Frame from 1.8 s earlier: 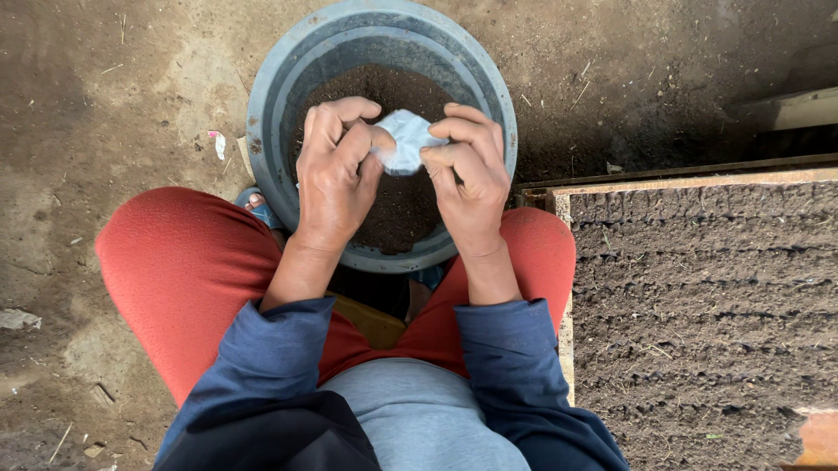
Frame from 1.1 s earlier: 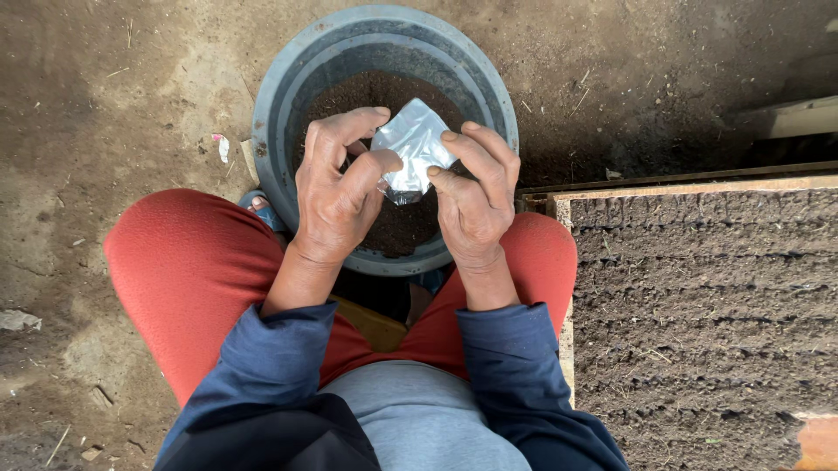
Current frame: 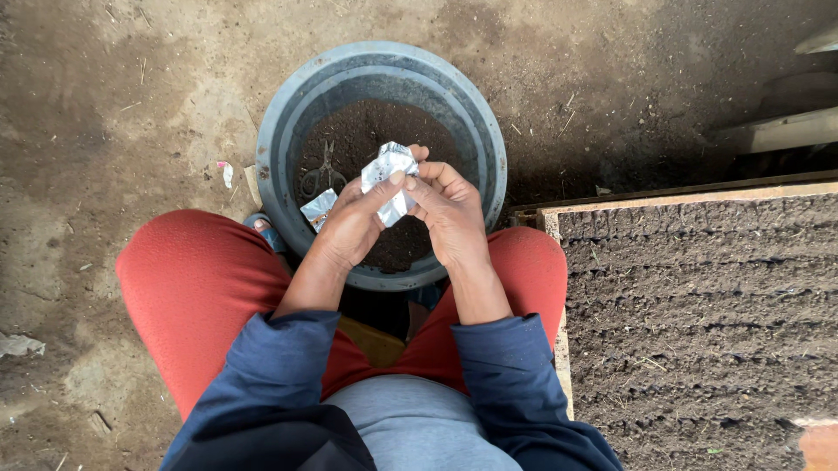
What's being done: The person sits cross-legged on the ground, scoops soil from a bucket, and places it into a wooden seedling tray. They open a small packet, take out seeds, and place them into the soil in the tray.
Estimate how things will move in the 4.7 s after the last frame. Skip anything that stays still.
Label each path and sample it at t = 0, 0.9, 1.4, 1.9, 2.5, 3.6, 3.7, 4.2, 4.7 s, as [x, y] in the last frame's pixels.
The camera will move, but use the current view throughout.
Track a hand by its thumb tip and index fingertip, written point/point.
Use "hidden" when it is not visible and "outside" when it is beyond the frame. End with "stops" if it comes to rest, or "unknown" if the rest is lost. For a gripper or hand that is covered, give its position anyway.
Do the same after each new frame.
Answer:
loose stack of small plastic bags: [390, 181] [419, 210] [417, 215] [411, 189] [390, 185] [376, 262] [374, 260] [360, 250] [360, 250]
small clear plastic seedling bag: hidden hidden hidden hidden hidden hidden [367, 247] [377, 222] [383, 220]
left hand: [403, 165]/[415, 160] [431, 221]/[443, 214] [425, 226]/[442, 220] [396, 185]/[398, 189] [372, 168]/[374, 178] [375, 236]/[363, 240] [359, 229]/[351, 234] [369, 206]/[363, 212] [378, 200]/[377, 206]
right hand: [404, 180]/[413, 174] [437, 176]/[419, 167] [424, 195]/[418, 176] [418, 188]/[418, 172] [393, 178]/[393, 190] [386, 259]/[402, 203] [367, 260]/[395, 199] [386, 228]/[393, 209] [388, 205]/[386, 196]

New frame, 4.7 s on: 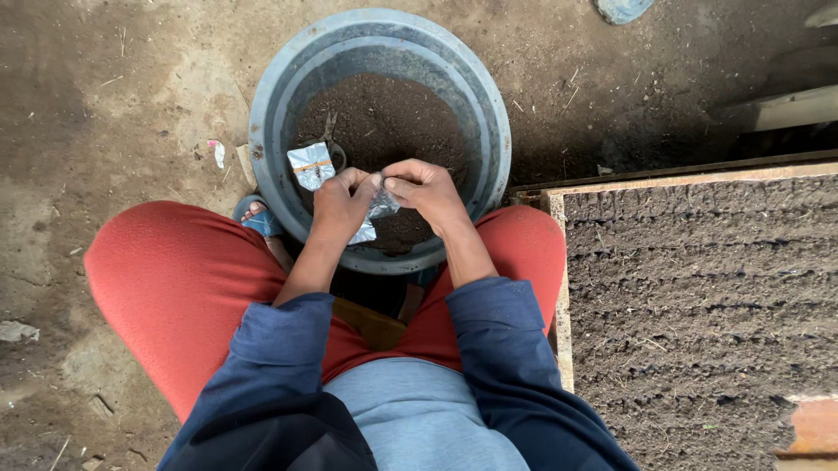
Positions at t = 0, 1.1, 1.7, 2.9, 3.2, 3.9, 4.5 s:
small clear plastic seedling bag: [381, 199] [392, 196] [407, 192] [396, 190] [402, 191] [556, 210] [783, 445]
left hand: [375, 178]/[374, 185] [377, 185]/[392, 183] [410, 194]/[414, 183] [412, 205]/[405, 178] [418, 208]/[412, 179] [439, 185]/[446, 140] [655, 433]/[694, 438]
right hand: [385, 184]/[384, 173] [401, 184]/[404, 177] [432, 140]/[418, 148] [441, 106]/[432, 138] [409, 128]/[412, 162] [554, 219]/[561, 195] [775, 445]/[785, 432]

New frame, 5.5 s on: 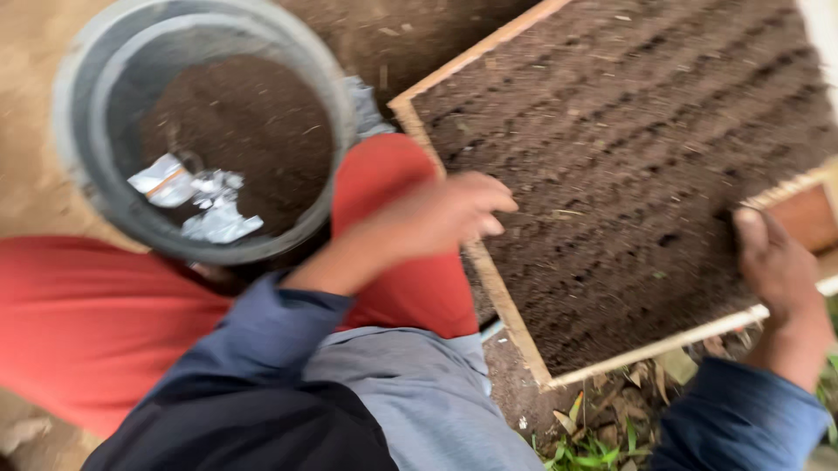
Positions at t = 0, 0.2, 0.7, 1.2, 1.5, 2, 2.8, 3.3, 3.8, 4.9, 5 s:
small clear plastic seedling bag: [216, 184] [222, 180] [231, 173] [214, 171] [203, 176] [205, 194] [219, 181] [219, 169] [218, 177] [690, 122] [816, 180]
left hand: [496, 226]/[512, 209] [239, 144]/[239, 123] [239, 173]/[239, 171] [233, 165]/[230, 155] [222, 159]/[224, 147] [217, 184]/[229, 185] [262, 174]/[263, 160] [264, 179]/[254, 149] [274, 181]/[260, 157] [467, 153]/[478, 128] [552, 211]/[573, 187]
right hand: [743, 213]/[745, 215] [758, 215]/[766, 255] [718, 144]/[738, 121] [232, 154]/[233, 130] [245, 165]/[256, 160] [242, 168]/[242, 125] [243, 103]/[236, 121] [282, 168]/[262, 162] [252, 128]/[264, 146] [662, 153]/[678, 113] [784, 201]/[805, 167]

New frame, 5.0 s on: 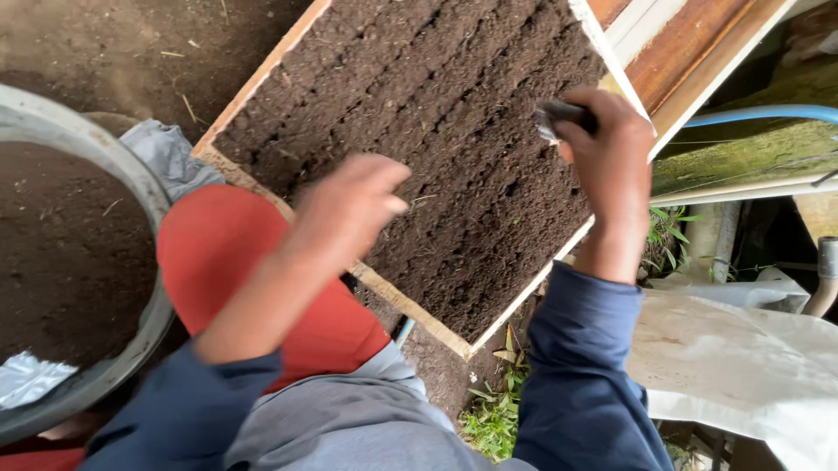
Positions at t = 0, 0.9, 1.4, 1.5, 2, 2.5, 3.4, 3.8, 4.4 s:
small clear plastic seedling bag: hidden hidden hidden [31, 310] [62, 310] [49, 336] [54, 298] [49, 290] [39, 294]
left hand: [393, 205]/[402, 174] [26, 287]/[37, 285] [57, 319]/[29, 335] [19, 308]/outside [6, 292]/[10, 295] outside [36, 301]/[44, 285] [51, 289]/[42, 264] [71, 295]/[42, 268]
right hand: [562, 126]/[564, 95] [513, 92]/[524, 79] [37, 232]/[33, 229] [34, 262]/[46, 253] [30, 281]/[31, 277] [3, 316]/[26, 307] [8, 252]/[67, 219] outside [54, 283]/[19, 284]

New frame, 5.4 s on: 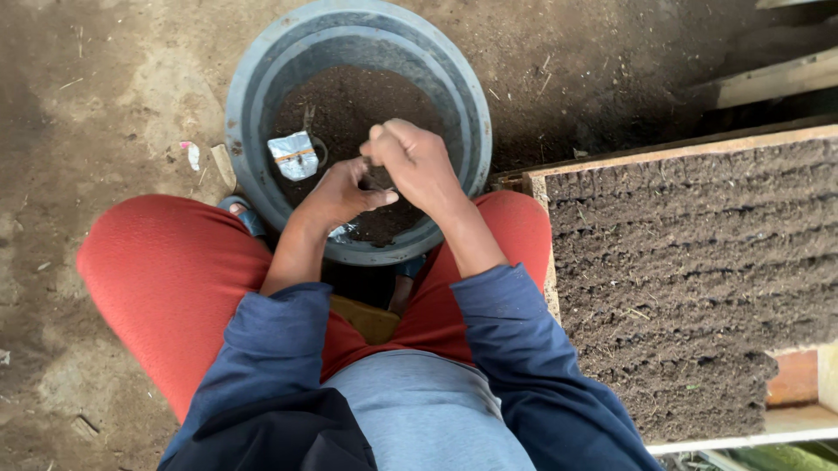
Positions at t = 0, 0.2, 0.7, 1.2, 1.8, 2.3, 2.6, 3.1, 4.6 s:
small clear plastic seedling bag: [376, 182] [399, 177] [778, 291] [771, 372] [781, 382] [781, 388] [781, 388] [781, 388] hidden
small clear plastic seedling bag: hidden hidden hidden hidden hidden hidden hidden [351, 216] [340, 194]
left hand: [398, 188]/[394, 170] [399, 196]/[406, 176] [606, 239]/[621, 226] [646, 370]/[669, 362] [605, 307]/[635, 298] [329, 192]/[321, 176] [316, 208]/[287, 186] [338, 214]/[327, 206] [323, 174]/[336, 178]
right hand: [372, 134]/[378, 163] [397, 200]/[388, 150] [753, 289]/[770, 271] [754, 373]/[758, 350] [770, 376]/[777, 367] [781, 341]/[773, 336] [796, 325]/[800, 321] [382, 193]/[385, 180] [353, 163]/[361, 144]

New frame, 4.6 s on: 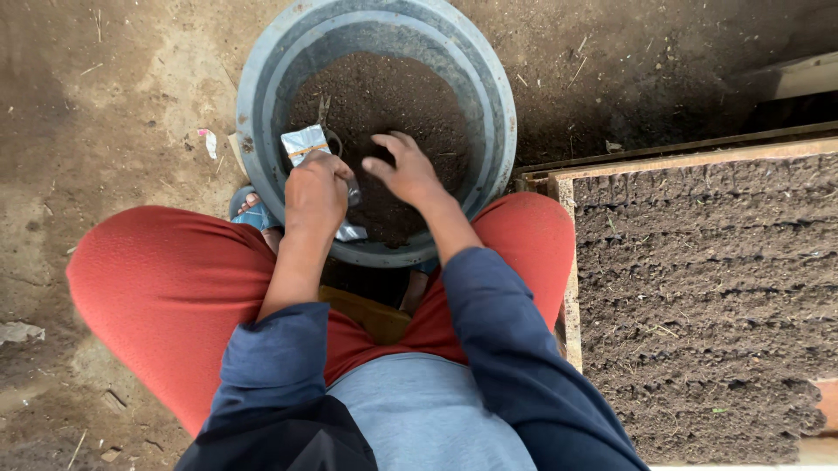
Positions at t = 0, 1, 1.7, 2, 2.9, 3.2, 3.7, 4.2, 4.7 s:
small clear plastic seedling bag: [351, 191] [387, 194] [393, 183] [387, 189] [393, 188] [395, 187] [612, 214] [834, 438] [797, 400]
left hand: [333, 171]/[346, 174] [394, 193]/[386, 172] [392, 195]/[401, 181] [402, 205]/[403, 185] [411, 204]/[413, 183] [411, 202]/[411, 178] [430, 174]/[431, 150] [693, 417]/[725, 409] [634, 327]/[651, 312]
right hand: [365, 160]/[374, 138] [398, 143]/[385, 146] [390, 190]/[400, 182] [392, 175]/[394, 176] [419, 101]/[420, 143] [388, 153]/[382, 172] [594, 224]/[604, 197] outside [810, 413]/[800, 406]

